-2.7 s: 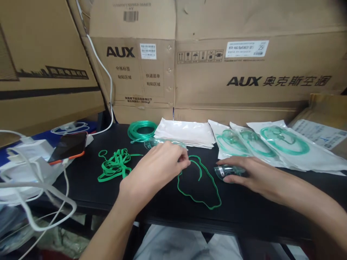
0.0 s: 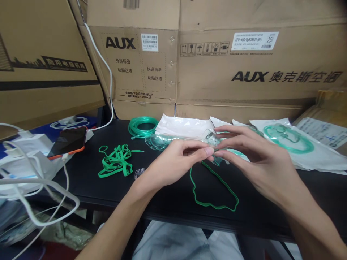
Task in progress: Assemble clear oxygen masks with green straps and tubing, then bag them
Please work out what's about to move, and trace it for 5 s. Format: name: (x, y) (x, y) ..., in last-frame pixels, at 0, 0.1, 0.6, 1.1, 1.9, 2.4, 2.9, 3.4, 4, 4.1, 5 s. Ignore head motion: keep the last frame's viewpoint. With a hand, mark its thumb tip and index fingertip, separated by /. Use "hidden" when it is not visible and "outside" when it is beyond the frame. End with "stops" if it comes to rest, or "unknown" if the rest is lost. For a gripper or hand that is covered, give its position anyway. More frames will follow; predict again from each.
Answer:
clear oxygen mask: (218, 148) (218, 148) (217, 152) (215, 154) (220, 159) (221, 156) (220, 157) (219, 162) (226, 168) (226, 168) (208, 157)
green elastic strap: (216, 206) (216, 204) (224, 196) (223, 187) (224, 186) (219, 173) (214, 171) (203, 162) (206, 162) (207, 163) (205, 154)
left hand: (216, 150)/(215, 163) (218, 149)/(216, 165) (211, 152)/(212, 165) (210, 152)/(208, 167) (178, 165)/(193, 162) (201, 156)/(202, 161) (205, 155)/(205, 161) (211, 151)/(209, 154) (222, 158)/(219, 151) (225, 161)/(219, 153) (216, 155)/(217, 151)
right hand: (219, 152)/(218, 154) (219, 152)/(219, 156) (223, 151)/(224, 156) (244, 134)/(247, 138) (217, 164)/(212, 153) (224, 164)/(215, 147) (223, 163)/(219, 149) (225, 155)/(219, 151) (218, 152)/(218, 155) (219, 151)/(218, 156) (224, 146)/(221, 152)

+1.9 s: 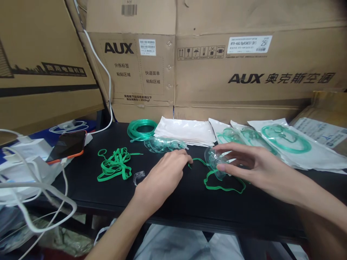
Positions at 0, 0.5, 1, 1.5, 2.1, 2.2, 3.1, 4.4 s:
clear oxygen mask: (218, 160) (219, 157) (218, 159) (217, 164) (224, 170) (224, 170) (205, 159) (212, 148)
green elastic strap: (222, 187) (217, 174) (213, 173) (201, 164) (204, 164) (205, 165) (203, 156) (194, 133)
left hand: (177, 167)/(192, 164) (200, 157)/(201, 163) (204, 157)/(204, 163) (209, 153)/(207, 155) (219, 159)/(217, 153) (223, 162)/(217, 155) (213, 157)/(214, 152) (207, 137)/(200, 141)
right hand: (215, 165)/(211, 154) (222, 165)/(213, 148) (221, 164)/(217, 150) (223, 156)/(216, 153) (215, 154)/(216, 157) (216, 153)/(216, 157) (221, 148)/(218, 154) (209, 145)/(210, 140)

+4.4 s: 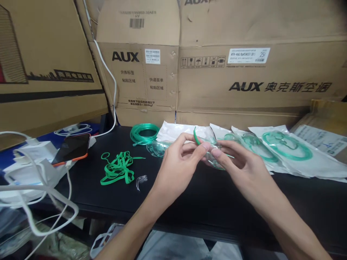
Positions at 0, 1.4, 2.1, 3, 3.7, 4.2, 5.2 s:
clear oxygen mask: (214, 155) (226, 150) (221, 154) (218, 156) stops
green elastic strap: (197, 139) (219, 168) (218, 172) stops
coiled green tubing: (145, 132) (144, 134) (144, 131) (144, 129) (139, 118) (139, 115) (133, 133)
left hand: (210, 143)/(202, 147) (154, 135)/(152, 134) (152, 132)/(147, 133) (137, 123)/(133, 120) (132, 106)/(129, 105) (127, 91)/(125, 93) (135, 123)/(129, 119)
right hand: (211, 151)/(212, 146) (226, 155)/(225, 145) (223, 159)/(221, 148) (219, 161)/(218, 150) stops

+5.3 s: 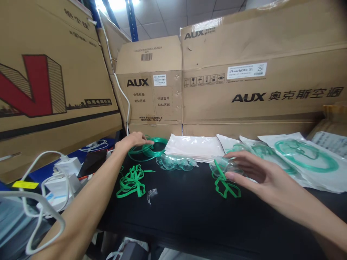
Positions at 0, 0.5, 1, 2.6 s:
clear oxygen mask: (224, 168) (217, 143) (165, 121) (222, 6)
green elastic strap: (225, 184) (204, 167) (150, 130) (194, 49)
coiled green tubing: (144, 147) (141, 140) (143, 137) (163, 56)
left hand: (150, 140)/(145, 140) (141, 124)/(139, 128) (150, 123)/(150, 127) (139, 111)/(137, 121)
right hand: (226, 174)/(224, 161) (207, 153)/(203, 144) (156, 112)/(155, 118) (217, 1)/(204, 14)

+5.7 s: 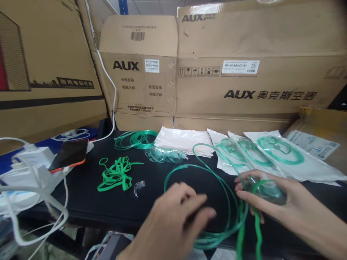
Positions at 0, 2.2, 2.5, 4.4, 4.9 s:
clear oxygen mask: (267, 191) hidden (285, 208) hidden (246, 221)
green elastic strap: (256, 227) hidden (249, 237) hidden (218, 211)
coiled green tubing: (206, 202) (204, 223) (212, 199) (205, 205) (199, 192)
left hand: (210, 211)/(208, 195) (187, 181)/(186, 181) (181, 155)/(179, 157) (159, 194)/(179, 202) (205, 218)/(204, 220)

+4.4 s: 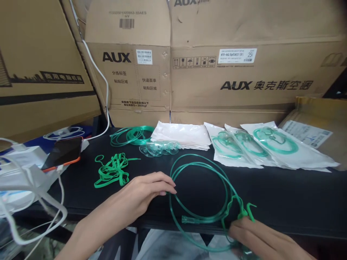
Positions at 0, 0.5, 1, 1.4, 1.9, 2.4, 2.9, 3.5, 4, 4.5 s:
clear oxygen mask: hidden (242, 209) (279, 134) (233, 173) (230, 173) (230, 170) (228, 170) (221, 170) (221, 165) (219, 166)
green elastic strap: hidden (215, 201) (264, 140) (219, 181) (218, 177) (217, 176) (215, 177) (214, 176) (213, 174) (217, 179)
coiled green tubing: (202, 196) (196, 185) (198, 185) (202, 185) (202, 187) (204, 187) (205, 188) stops
left hand: (156, 188)/(177, 195) (202, 209)/(201, 210) (194, 211)/(203, 216) (205, 177)/(209, 173) (204, 166)/(206, 166) (207, 170)/(214, 166) (206, 169)/(211, 168) (203, 166)/(206, 164) (201, 162)/(203, 163) (201, 160)/(204, 161)

